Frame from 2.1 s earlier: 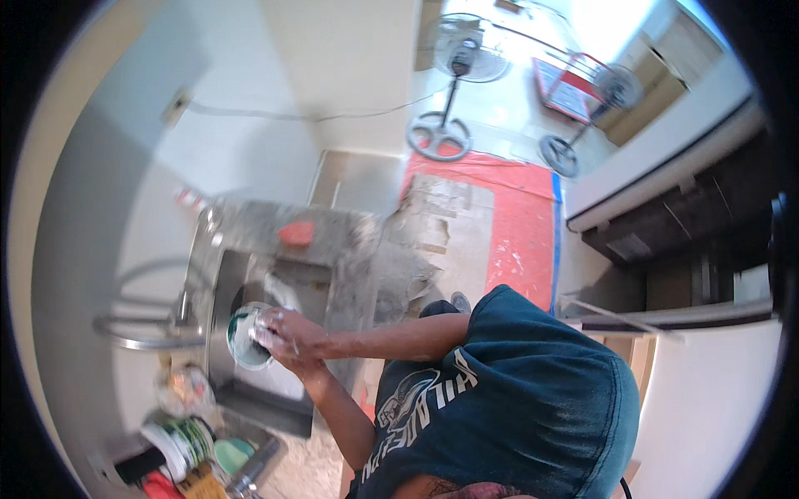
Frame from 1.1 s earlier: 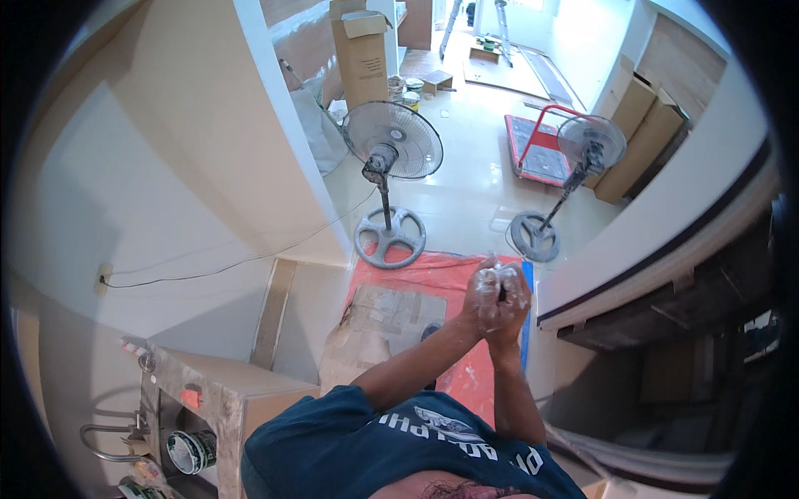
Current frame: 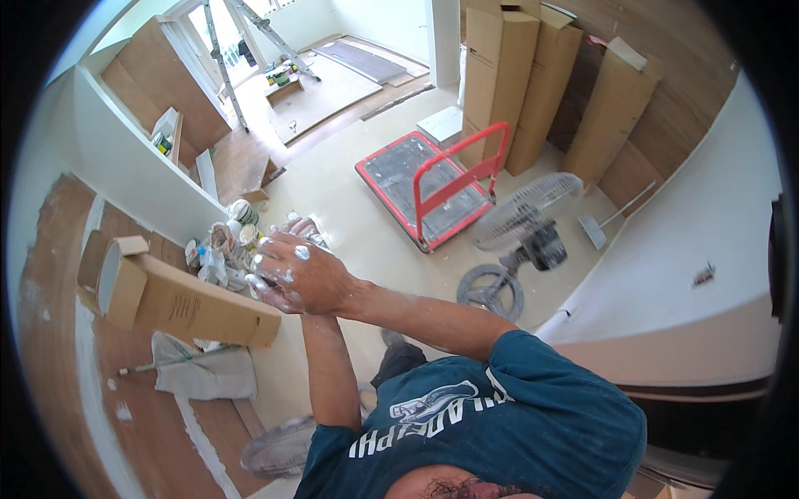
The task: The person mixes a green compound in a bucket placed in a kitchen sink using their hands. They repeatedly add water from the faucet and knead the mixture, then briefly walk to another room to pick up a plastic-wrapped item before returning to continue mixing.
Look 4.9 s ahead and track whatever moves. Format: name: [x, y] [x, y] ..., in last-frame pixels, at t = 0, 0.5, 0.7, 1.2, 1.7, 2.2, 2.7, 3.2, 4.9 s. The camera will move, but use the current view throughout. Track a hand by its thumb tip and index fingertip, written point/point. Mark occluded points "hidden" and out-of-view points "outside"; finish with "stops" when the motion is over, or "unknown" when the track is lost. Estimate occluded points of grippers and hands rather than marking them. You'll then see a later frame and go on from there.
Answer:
lump of white putty scraps: [277, 259] [272, 85] [287, 36] [328, 22] [393, 19] [468, 16] [506, 60] hidden hidden
left hand: [261, 262]/[279, 242] [273, 79]/[286, 73] [295, 42]/[306, 38] [343, 27]/[351, 26] [402, 26]/[407, 26] [472, 18]/[476, 16] [513, 53]/[510, 64] [497, 62]/[501, 65] [357, 171]/[357, 177]
right hand: [262, 291]/[263, 275] [257, 83]/[262, 77] [272, 36]/[278, 33] [315, 13]/[319, 13] [380, 8]/[383, 10] [465, 7]/[467, 13] [509, 58]/[513, 60] [499, 63]/[507, 65] [287, 115]/[287, 117]

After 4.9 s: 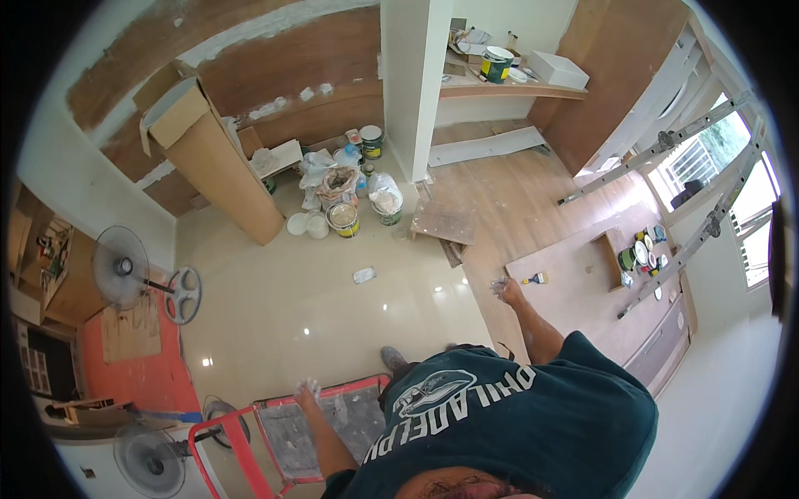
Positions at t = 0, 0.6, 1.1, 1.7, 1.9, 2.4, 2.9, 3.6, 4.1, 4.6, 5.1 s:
left hand: [310, 387]/[309, 383] [334, 414]/[337, 414] [271, 411]/[275, 412] [204, 412]/[209, 413] [216, 406]/[219, 404] [148, 419]/[153, 421] [110, 405]/[111, 406] [65, 343]/[65, 343] [45, 304]/[46, 305] [49, 292]/[48, 292] [52, 283]/[52, 282]
right hand: [497, 291]/[495, 290] [433, 256]/[434, 257] [269, 227]/[267, 227] [145, 295]/[145, 296] [108, 333]/[110, 335] [89, 322]/[90, 322] [87, 299]/[87, 298] [66, 276]/[67, 274] [72, 265]/[71, 262] [67, 262]/[69, 258] [59, 273]/[60, 269]

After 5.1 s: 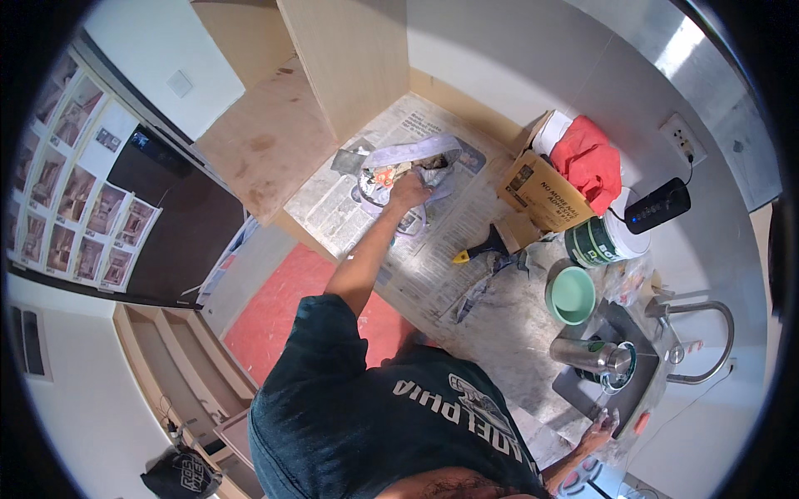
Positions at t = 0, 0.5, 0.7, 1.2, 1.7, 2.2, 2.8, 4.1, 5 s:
flat metal scraper blade: [348, 162] [348, 162] [348, 162] [348, 162] [368, 155] [620, 372] [630, 394] [611, 374] [599, 367]
left hand: [432, 190]/[422, 174] [427, 204]/[423, 191] [402, 188]/[399, 184] [404, 184]/[403, 180] [345, 151]/[345, 148] [630, 368]/[636, 361] [610, 354]/[610, 348] [624, 371]/[618, 356] [607, 365]/[604, 370]
right hand: [606, 412]/[614, 410] [596, 410]/[606, 407] [593, 415]/[603, 414] [578, 422]/[583, 422] [582, 434]/[584, 434] [669, 420]/[676, 408] [636, 403]/[642, 394] [616, 390]/[619, 375] [616, 371]/[614, 365]

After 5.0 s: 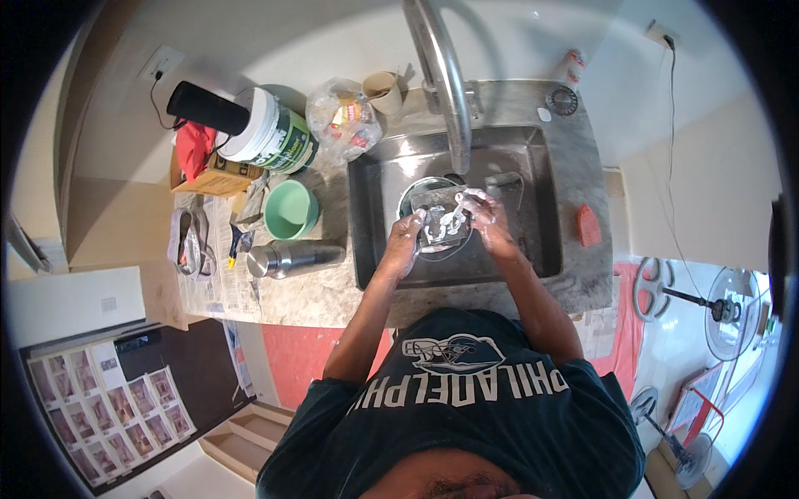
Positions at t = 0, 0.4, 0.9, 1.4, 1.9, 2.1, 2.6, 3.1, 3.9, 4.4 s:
small green bucket with white residue: [432, 215] [432, 215] [432, 215] [438, 215] [439, 207] [445, 207] [451, 201] [455, 206] stops
flat metal scraper blade: [443, 212] [488, 191] [472, 183] [498, 197] [488, 210] [504, 203] [473, 225] [509, 210] [465, 238] [502, 210]
flat metal scraper blade with dark patch: hidden [380, 275] [320, 294] stops
left hand: [418, 213]/[435, 215] [357, 275]/[368, 270] [297, 310]/[289, 312] [435, 251]/[397, 197] [447, 249]/[402, 202] [444, 247]/[405, 202] [449, 240]/[411, 201] [431, 217]/[423, 217] [435, 222]/[436, 225] [435, 220]/[434, 224]
right hand: [462, 200]/[459, 195] [504, 175]/[498, 170] [476, 177]/[473, 174] [502, 199]/[500, 184] [484, 212]/[489, 203] [503, 207]/[509, 196] [475, 230]/[489, 217] [506, 213]/[511, 203] [466, 242]/[482, 232] [498, 219]/[505, 206]

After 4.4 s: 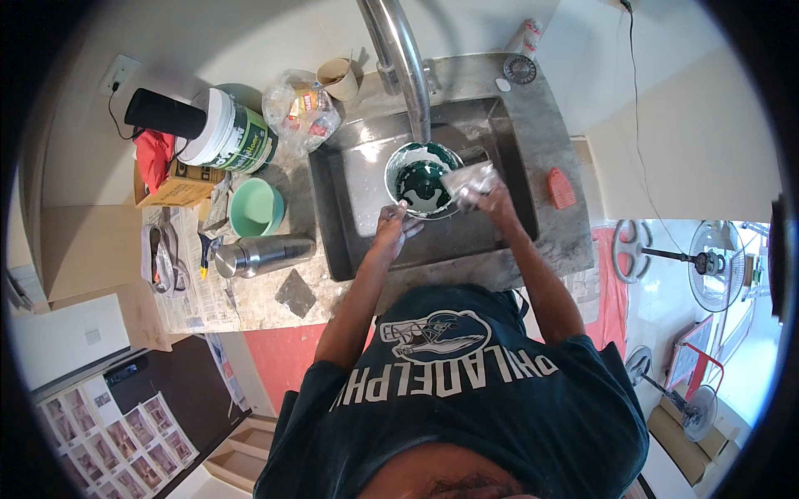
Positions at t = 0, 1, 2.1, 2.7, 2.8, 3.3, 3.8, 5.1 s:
small green bucket with white residue: [423, 180] [411, 176] [397, 184] [399, 181] [398, 182] [398, 179] [394, 181] [412, 190]
flat metal scraper blade: [469, 183] [484, 180] [429, 206] [436, 202] [436, 201] [440, 196] [430, 194] [481, 172]
left hand: [402, 202]/[402, 206] [431, 207]/[426, 200] [423, 213]/[425, 210] [420, 209]/[425, 200] [419, 209]/[424, 200] [418, 206]/[422, 198] [414, 206]/[418, 198] [395, 222]/[399, 210]
right hand: [466, 192]/[471, 179] [487, 190]/[490, 179] [423, 232]/[423, 221] [439, 220]/[438, 207] [435, 226]/[437, 210] [445, 216]/[444, 198] [428, 221]/[434, 198] [481, 187]/[481, 182]

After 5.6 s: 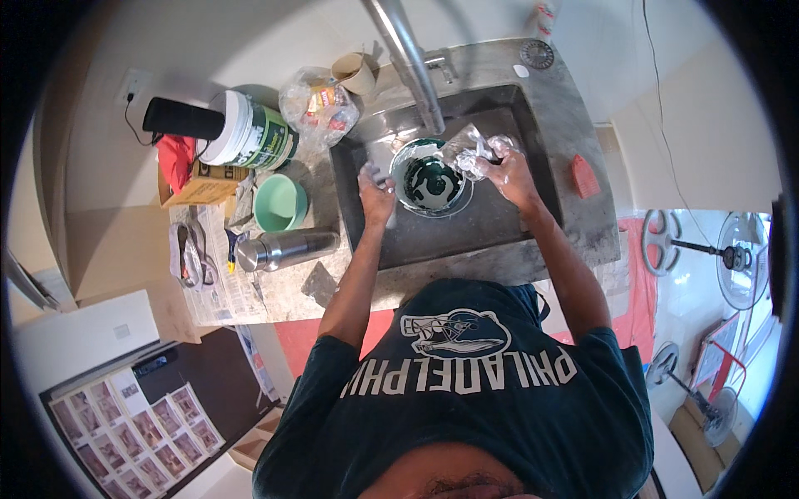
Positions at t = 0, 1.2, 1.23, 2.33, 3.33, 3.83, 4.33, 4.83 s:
small green bucket with white residue: [428, 177] [443, 204] [442, 205] [448, 193] [446, 199] stops
flat metal scraper blade: [467, 151] [463, 161] [467, 161] [481, 167] [437, 161] [428, 171] [424, 186] [430, 184]
left hand: [396, 186]/[386, 165] [394, 203]/[401, 205] [394, 203]/[400, 206] [421, 211]/[406, 191] [421, 209]/[405, 187] [421, 212]/[405, 193] [426, 214]/[405, 195] [398, 206]/[396, 198]
right hand: [475, 161]/[480, 151] [471, 165]/[487, 159] [471, 165]/[487, 158] [478, 173]/[494, 163] [443, 168]/[455, 149] [433, 176]/[433, 156] [430, 178]/[426, 159] [436, 186]/[436, 165]

